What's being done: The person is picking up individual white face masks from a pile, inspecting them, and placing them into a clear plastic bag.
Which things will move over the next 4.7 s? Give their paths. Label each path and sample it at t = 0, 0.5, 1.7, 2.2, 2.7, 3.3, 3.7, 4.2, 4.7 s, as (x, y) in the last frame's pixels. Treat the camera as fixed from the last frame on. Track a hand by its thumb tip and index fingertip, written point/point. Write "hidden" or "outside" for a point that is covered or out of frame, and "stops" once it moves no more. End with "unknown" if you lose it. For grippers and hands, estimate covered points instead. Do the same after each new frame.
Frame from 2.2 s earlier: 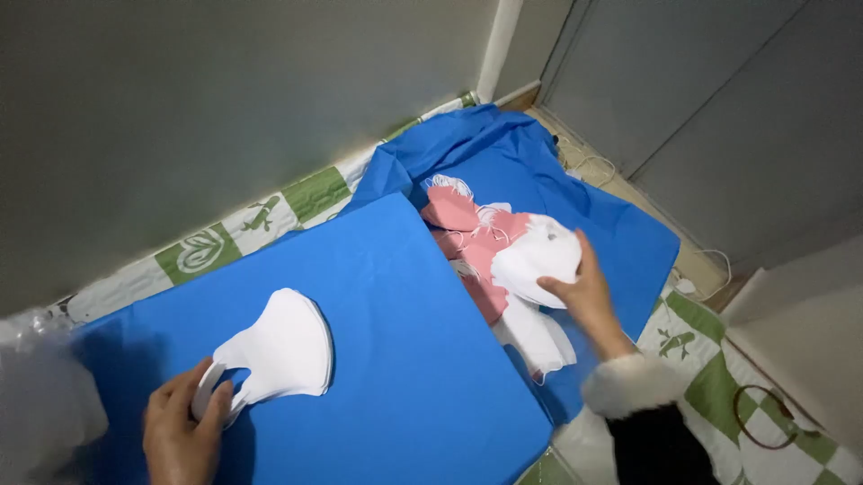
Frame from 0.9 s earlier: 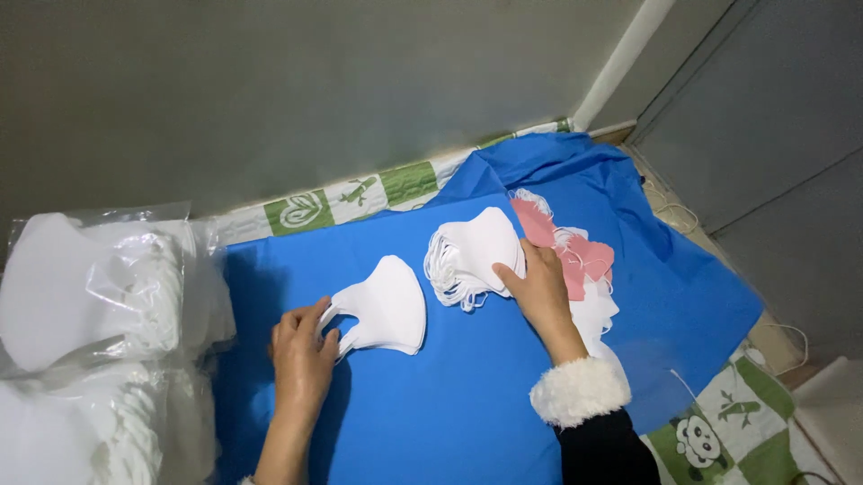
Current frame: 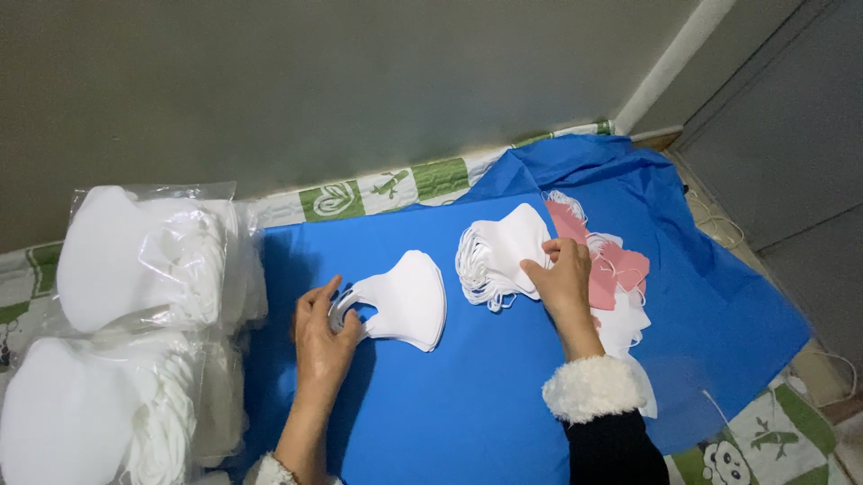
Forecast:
white face mask: (516, 247) (489, 268) (406, 303) (406, 300) (406, 300) (406, 300) (406, 300) hidden hidden
white face mask: hidden hidden (516, 250) (516, 250) (516, 250) (512, 246) (510, 246) (418, 303) (401, 301)
left hand: (352, 317)/(339, 281) (378, 313)/(350, 269) (348, 319)/(351, 297) (353, 320)/(343, 287) (354, 311)/(337, 280) (355, 307)/(337, 280) (356, 305)/(335, 276) (379, 319)/(384, 311) (347, 303)/(344, 295)
right hand: (522, 263)/(545, 249) (526, 276)/(527, 272) (439, 308)/(433, 281) (489, 276)/(484, 266) (522, 267)/(554, 249) (541, 260)/(543, 254) (547, 258)/(548, 257) (466, 312)/(471, 276) (448, 301)/(438, 276)

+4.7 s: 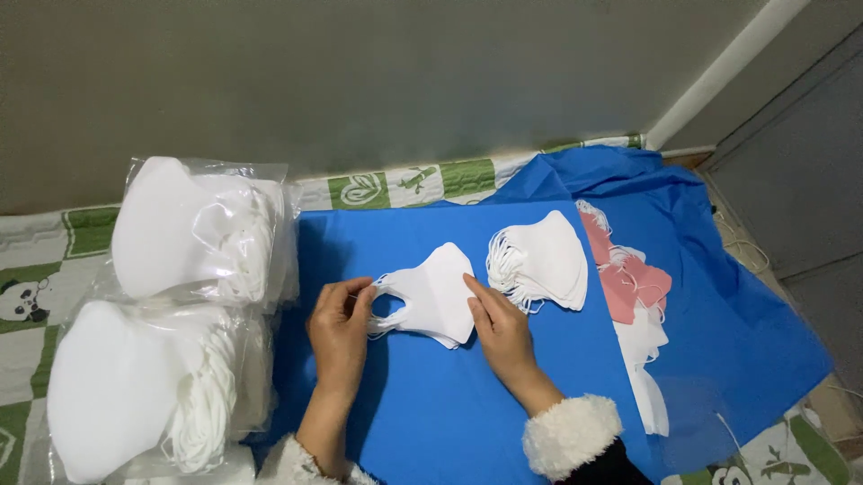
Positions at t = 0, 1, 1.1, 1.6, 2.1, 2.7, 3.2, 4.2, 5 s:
white face mask: (549, 255) (549, 255) (549, 255) (542, 252) (519, 270) (548, 258) (546, 257) (436, 290) (429, 289)
left hand: (374, 291)/(371, 282) (380, 301)/(367, 271) (378, 297)/(364, 269) (376, 296)/(364, 271) (417, 305)/(391, 259) (420, 305)/(405, 266) (415, 303)/(406, 268) (382, 295)/(380, 282) (375, 297)/(374, 281)
right hand: (474, 298)/(466, 272) (560, 270)/(570, 253) (562, 272)/(591, 253) (548, 274)/(577, 252) (567, 285)/(569, 276) (587, 270)/(592, 263) (582, 273)/(585, 267) (481, 305)/(473, 284) (467, 305)/(462, 281)

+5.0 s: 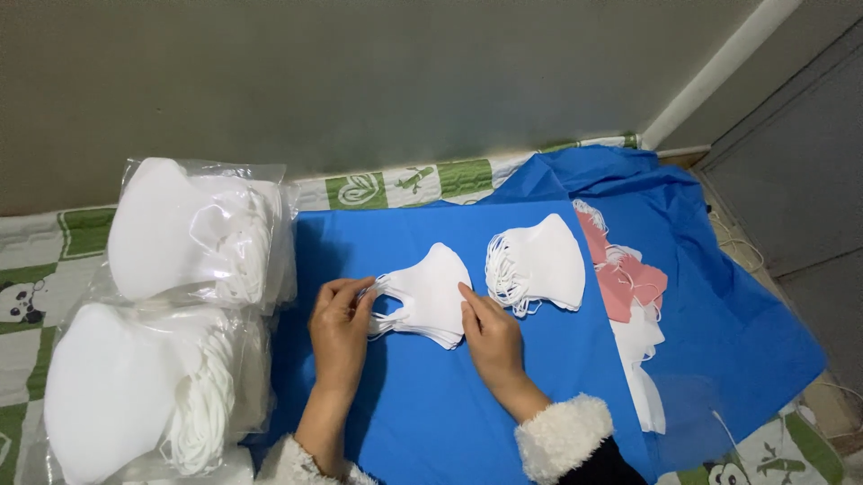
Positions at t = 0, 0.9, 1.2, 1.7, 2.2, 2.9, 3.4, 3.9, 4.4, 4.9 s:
white face mask: (546, 257) (546, 257) (546, 257) (546, 257) (546, 257) (550, 255) (442, 298) (435, 290) stops
left hand: (374, 297)/(374, 282) (376, 306)/(391, 272) (389, 299)/(405, 276) (400, 302)/(406, 281) (386, 289)/(382, 266) (391, 293)/(381, 265) (411, 318)/(413, 303) (376, 299)/(373, 282) (376, 297)/(379, 286) (385, 297)/(372, 277)
right hand: (467, 305)/(461, 281) (467, 312)/(457, 301) (434, 349)/(458, 281) (440, 343)/(459, 299) (564, 278)/(591, 260) (576, 276)/(591, 241) (478, 314)/(471, 285) (456, 312)/(470, 273) (435, 323)/(466, 282) (498, 294)/(516, 266)

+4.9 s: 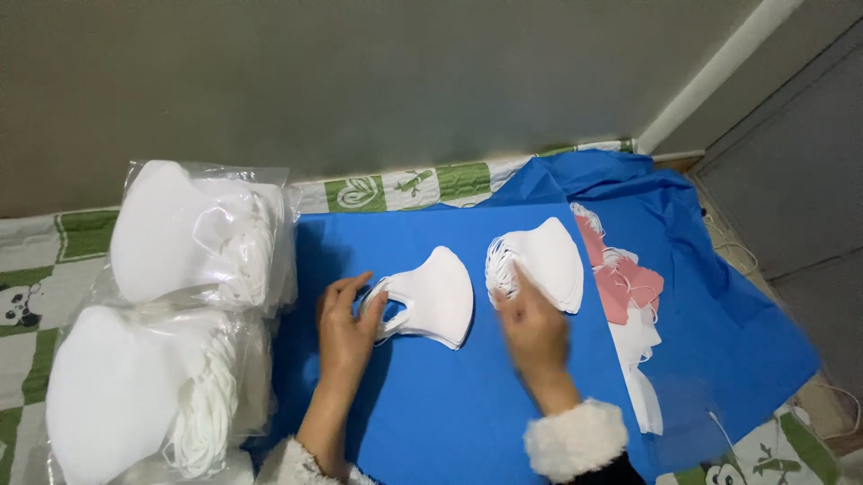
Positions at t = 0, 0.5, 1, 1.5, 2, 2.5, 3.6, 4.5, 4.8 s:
white face mask: (546, 259) (546, 259) (546, 259) (545, 255) (550, 253) (516, 287) (428, 295) (435, 293) (435, 293)
left hand: (386, 298)/(372, 278) (386, 297)/(375, 276) (386, 298)/(376, 277) (388, 299)/(377, 278) (387, 298)/(376, 275) (440, 333)/(397, 261) (376, 304)/(374, 285) (387, 302)/(373, 279) (386, 301)/(375, 278)
right hand: (497, 295)/(515, 268) (553, 276)/(582, 264) (550, 279)/(579, 263) (554, 281)/(575, 261) (580, 270)/(578, 261) (555, 317)/(557, 299) (469, 310)/(463, 282) (553, 282)/(579, 270) (550, 282)/(574, 269)

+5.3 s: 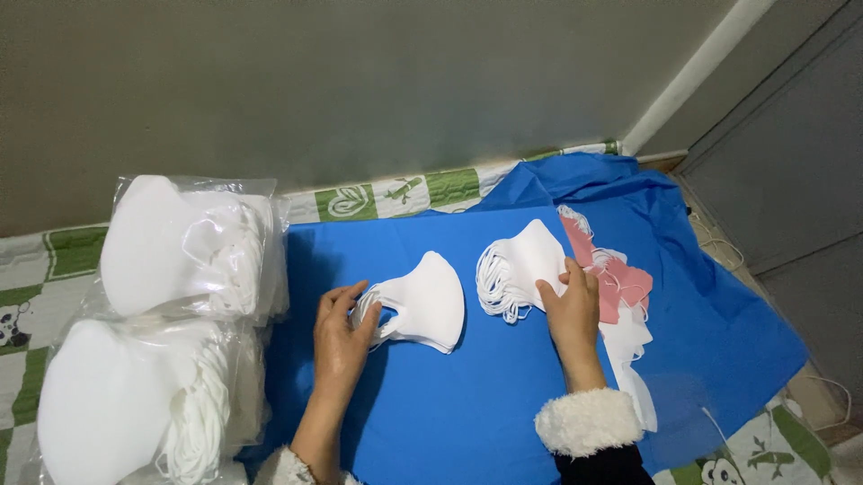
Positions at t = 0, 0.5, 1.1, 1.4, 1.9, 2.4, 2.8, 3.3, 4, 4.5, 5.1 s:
white face mask: (533, 259) (540, 257) (460, 307) (426, 300) (415, 300) stops
white face mask: hidden hidden (533, 266) (533, 266) (533, 266) (533, 266) (533, 266) (533, 266) (532, 258) (536, 253) (460, 305)
left hand: (378, 308)/(366, 286) (379, 307)/(366, 283) (427, 344)/(402, 284) (366, 306)/(368, 291) (361, 301)/(360, 290) (366, 317)/(363, 289) (374, 315)/(364, 290) (374, 310)/(362, 288) (377, 311)/(364, 288) (376, 312)/(364, 289) (431, 344)/(404, 286)
right hand: (540, 282)/(565, 262) (558, 283)/(577, 238) (506, 326)/(501, 298) (467, 316)/(463, 286) (455, 304)/(451, 283) (451, 309)/(449, 286) (467, 299)/(467, 279) (536, 282)/(571, 258) (533, 287)/(562, 264) (544, 272)/(551, 267) (504, 317)/(522, 263)

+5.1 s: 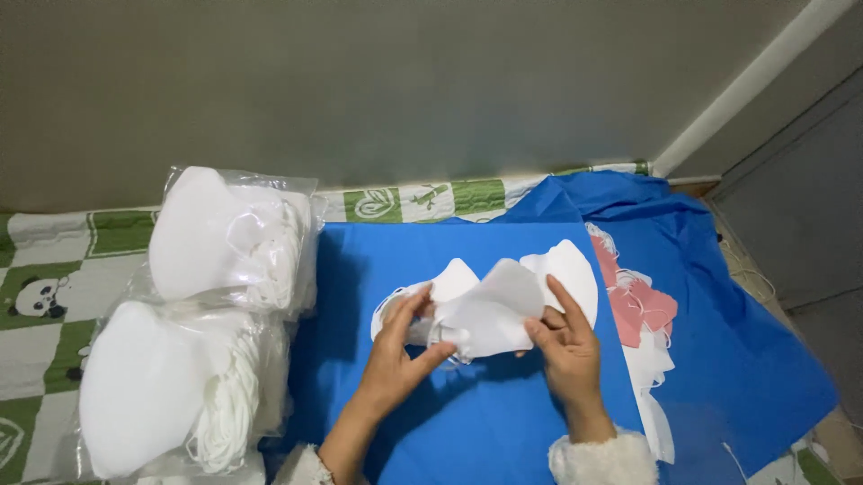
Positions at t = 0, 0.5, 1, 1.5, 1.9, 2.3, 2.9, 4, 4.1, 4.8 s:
white face mask: (488, 313) (445, 302) (439, 304) (444, 307) (444, 307) (444, 307) (444, 307) hidden hidden hidden
white face mask: hidden (558, 280) (558, 280) (558, 280) (558, 280) (558, 278) (573, 274) (446, 300) stops
left hand: (453, 349)/(430, 290) (387, 304)/(389, 291) (386, 310)/(388, 291) (403, 312)/(386, 286) (402, 310)/(387, 287) (403, 312)/(387, 289) (413, 316)/(405, 285) (391, 303)/(386, 291) (391, 305)/(386, 290) (396, 311)/(381, 281)
right hand: (527, 329)/(548, 276) (481, 322)/(477, 294) (479, 320)/(474, 294) (540, 295)/(540, 283) (562, 297)/(595, 276) (561, 299)/(589, 280) (598, 300)/(617, 272) (479, 320)/(477, 294) (477, 321)/(475, 294) (532, 301)/(533, 281)

